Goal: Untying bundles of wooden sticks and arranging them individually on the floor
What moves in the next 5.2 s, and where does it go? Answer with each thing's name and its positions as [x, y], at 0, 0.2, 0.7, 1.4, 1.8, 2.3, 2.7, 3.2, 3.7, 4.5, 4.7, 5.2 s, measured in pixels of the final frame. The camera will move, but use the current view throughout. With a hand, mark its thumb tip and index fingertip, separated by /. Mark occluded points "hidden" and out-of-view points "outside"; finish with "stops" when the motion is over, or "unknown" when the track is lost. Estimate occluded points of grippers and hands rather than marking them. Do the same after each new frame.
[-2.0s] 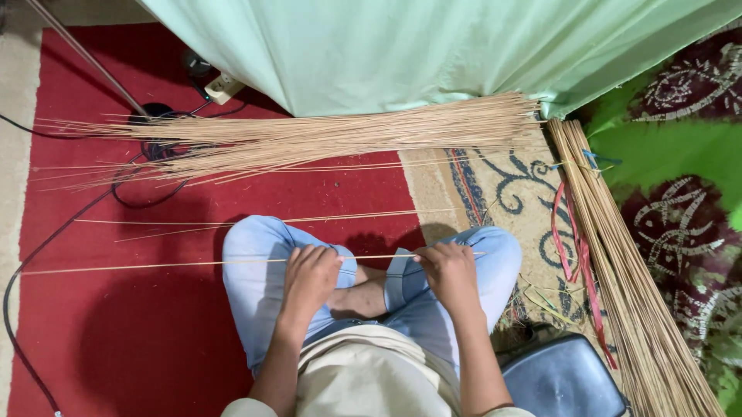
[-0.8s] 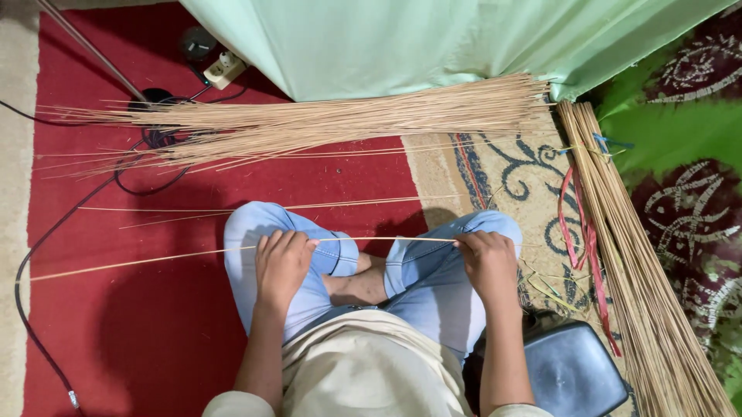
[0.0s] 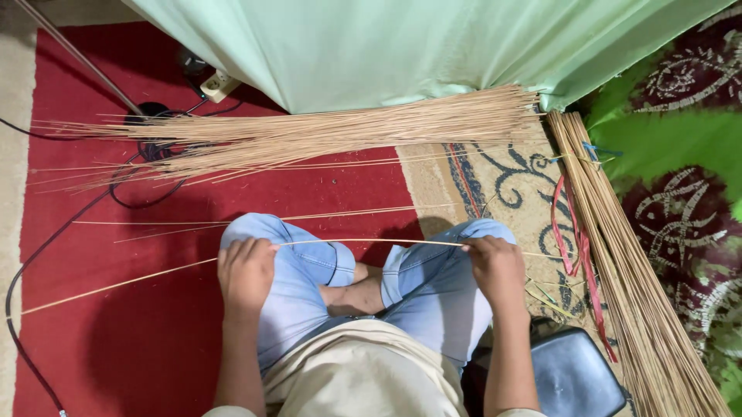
thin wooden stick: [296, 242] [274, 259] [280, 255] [309, 255] [289, 253] [367, 258] [271, 263] [283, 261] [278, 256] [313, 251] [299, 262] [296, 258]
left hand: [286, 246]/[275, 255] [345, 261]/[330, 268] [317, 250]/[301, 260] [345, 257]/[332, 262] [349, 255]/[339, 258] [358, 259]/[347, 262] [366, 271]/[352, 273] [333, 259]/[319, 266] [288, 256]/[280, 262] [303, 255]/[294, 261] [339, 265]/[328, 270] [337, 260]/[326, 266]
right hand: [459, 248]/[457, 247] [422, 261]/[420, 258] [456, 246]/[457, 245] [404, 262]/[407, 260] [411, 254]/[409, 252] [409, 269]/[402, 266] [388, 276]/[385, 277] [418, 260]/[414, 259] [451, 264]/[458, 265] [459, 264]/[457, 264] [431, 268]/[430, 265] [439, 266]/[435, 264]

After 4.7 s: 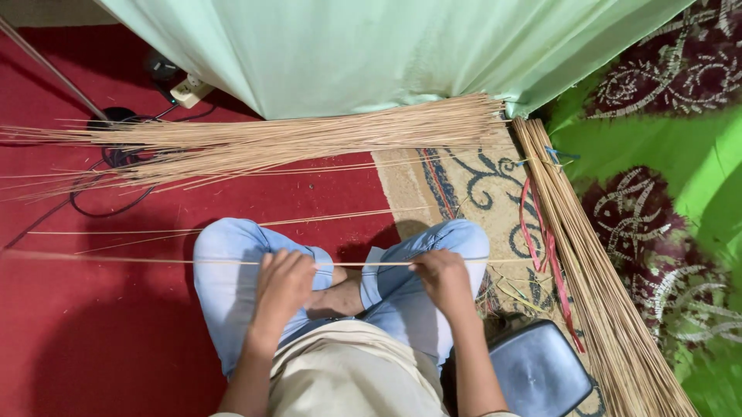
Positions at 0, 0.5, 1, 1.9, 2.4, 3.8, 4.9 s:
thin wooden stick: [278, 264] [276, 260] [349, 248] [282, 257] [295, 260] [263, 258] [251, 257]
left hand: [319, 266]/[308, 271] [317, 261]/[307, 268] [277, 255]/[265, 265] [310, 254]/[296, 265] [294, 263]/[288, 272] [307, 257]/[305, 263] [300, 254]/[288, 259]
right hand: [410, 267]/[409, 264] [418, 265]/[414, 263] [440, 254]/[441, 252] [412, 259]/[414, 256] [415, 261]/[417, 259] [400, 251]/[404, 249] [398, 251]/[402, 249]

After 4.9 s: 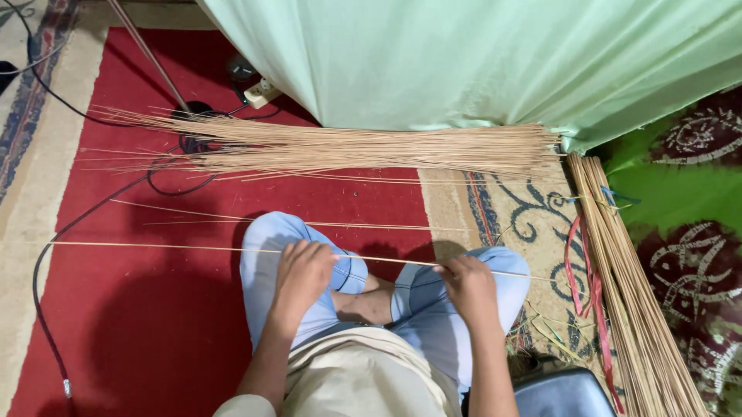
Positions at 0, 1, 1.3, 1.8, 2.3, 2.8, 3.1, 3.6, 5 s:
thin wooden stick: [296, 253] [314, 258] [315, 259] [351, 264] [330, 257] [344, 256] [387, 270] [329, 255] [362, 266]
left hand: [340, 257]/[328, 260] [357, 261]/[341, 268] [342, 260]/[321, 268] [355, 266]/[336, 272] [334, 257]/[316, 264] [316, 253]/[303, 261] [354, 266]/[340, 275] [335, 254]/[327, 263] [361, 266]/[347, 272]
right hand: [435, 269]/[439, 268] [418, 272]/[416, 272] [429, 271]/[429, 271] [412, 274]/[412, 275] [447, 273]/[450, 271] [444, 272]/[450, 271] [407, 274]/[410, 273] [456, 273]/[453, 270] [419, 277]/[420, 277]

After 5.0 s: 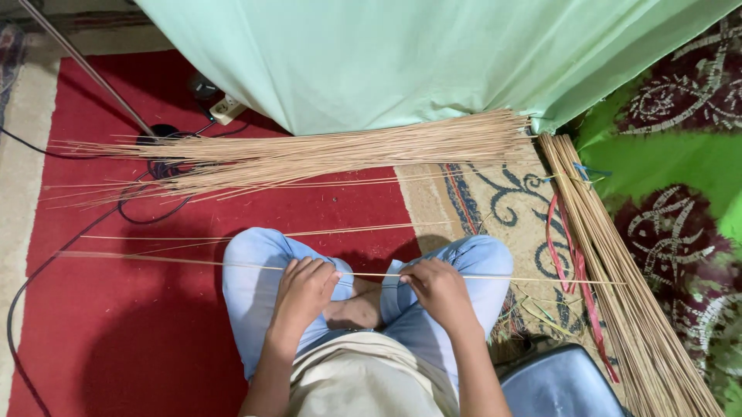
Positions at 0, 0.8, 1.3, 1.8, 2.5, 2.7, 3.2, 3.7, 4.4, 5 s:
thin wooden stick: [342, 273] [288, 269] [301, 233] [283, 228] [280, 236] [280, 236] [284, 234] [277, 221] [302, 171] [298, 198]
pair of thin wooden sticks: [281, 235] [281, 235] [281, 235] [281, 235] [281, 235] [278, 229] [283, 228] [279, 215] [303, 169] [300, 195]
left hand: [342, 274]/[328, 281] [341, 270]/[329, 275] [322, 229]/[315, 232] [329, 219]/[323, 221] [321, 236]/[316, 224] [324, 238]/[326, 224] [325, 227]/[332, 226] [313, 216]/[311, 215] [324, 216]/[315, 206] [360, 249]/[368, 238]
right hand: [401, 277]/[402, 277] [408, 269]/[408, 267] [434, 223]/[436, 220] [416, 228]/[415, 213] [410, 235]/[405, 209] [412, 239]/[408, 211] [412, 234]/[410, 212] [412, 221]/[415, 212] [424, 202]/[425, 203] [420, 217]/[420, 215]

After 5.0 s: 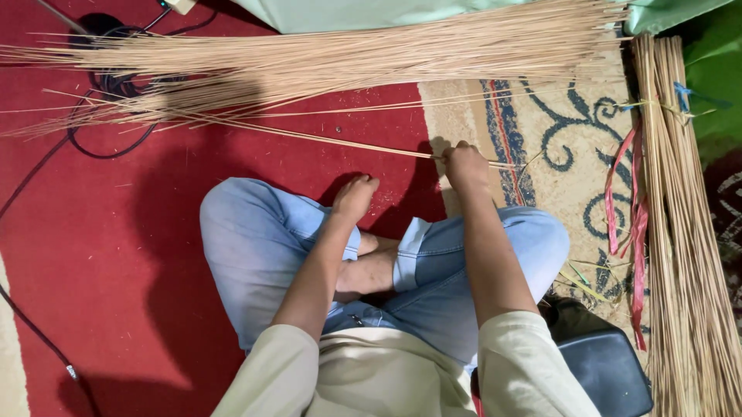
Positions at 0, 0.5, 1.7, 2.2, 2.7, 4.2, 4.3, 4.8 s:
thin wooden stick: [290, 133] [290, 166] [279, 160] [286, 158] stops
pair of thin wooden sticks: [290, 133] [290, 166] [279, 159] [286, 158] stops
left hand: [369, 197]/[379, 183] [363, 193]/[361, 176] [377, 204]/[391, 188] [392, 199]/[407, 182] [385, 209]/[397, 201] [370, 220]/[370, 224] [381, 218]/[388, 215] [372, 227]/[396, 177]
right hand: [446, 161]/[446, 158] [441, 162]/[446, 155] [434, 178]/[434, 154] [447, 167]/[441, 158] [457, 200]/[465, 178] [447, 190]/[457, 185] stops

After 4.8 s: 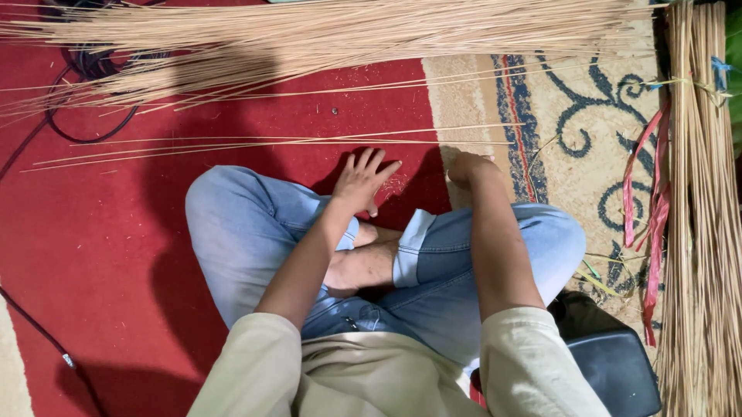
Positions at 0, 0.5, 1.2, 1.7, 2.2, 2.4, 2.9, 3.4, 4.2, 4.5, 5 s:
left hand: [371, 217]/[397, 163] [392, 183]/[397, 158] [377, 190]/[393, 178] [373, 201]/[391, 182] [378, 198]/[393, 185] [403, 191]/[416, 172] [399, 202]/[413, 192] [401, 210]/[410, 205] [368, 204]/[389, 196] [363, 197]/[388, 191] [369, 201]/[394, 196]

